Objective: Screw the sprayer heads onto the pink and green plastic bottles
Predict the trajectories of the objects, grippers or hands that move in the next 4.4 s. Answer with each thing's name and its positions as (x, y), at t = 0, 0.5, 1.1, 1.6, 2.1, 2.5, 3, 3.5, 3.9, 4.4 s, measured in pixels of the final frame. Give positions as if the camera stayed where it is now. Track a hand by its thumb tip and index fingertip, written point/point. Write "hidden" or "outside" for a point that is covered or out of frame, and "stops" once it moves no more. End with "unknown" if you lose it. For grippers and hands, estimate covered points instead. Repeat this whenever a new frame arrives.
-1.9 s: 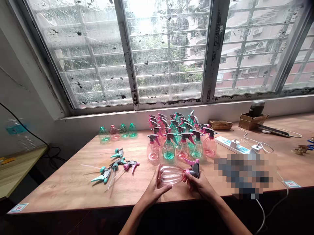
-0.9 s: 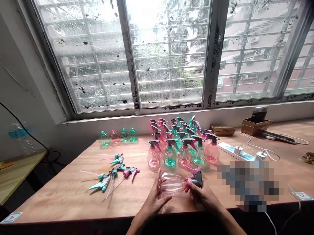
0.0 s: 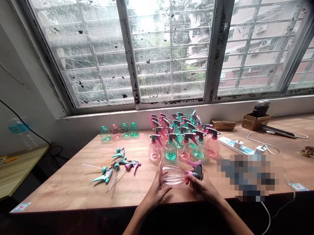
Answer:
right hand: (188, 174)/(188, 175) (188, 174)/(188, 175) (189, 174)/(190, 174) (191, 171)/(192, 177) (190, 167)/(193, 177) (191, 168)/(195, 176) (192, 168)/(195, 177) (191, 168)/(195, 178) (191, 169)/(195, 176) (192, 168)/(196, 174)

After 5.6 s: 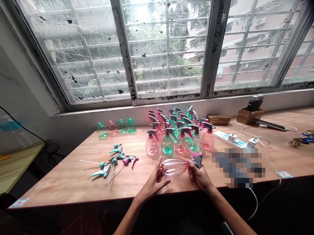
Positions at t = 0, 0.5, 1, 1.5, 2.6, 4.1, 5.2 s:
left hand: (170, 181)/(160, 157) (170, 180)/(160, 156) (169, 179)/(159, 156) (170, 179)/(158, 155) (171, 179)/(163, 156) (169, 175)/(161, 157) (169, 176)/(159, 156)

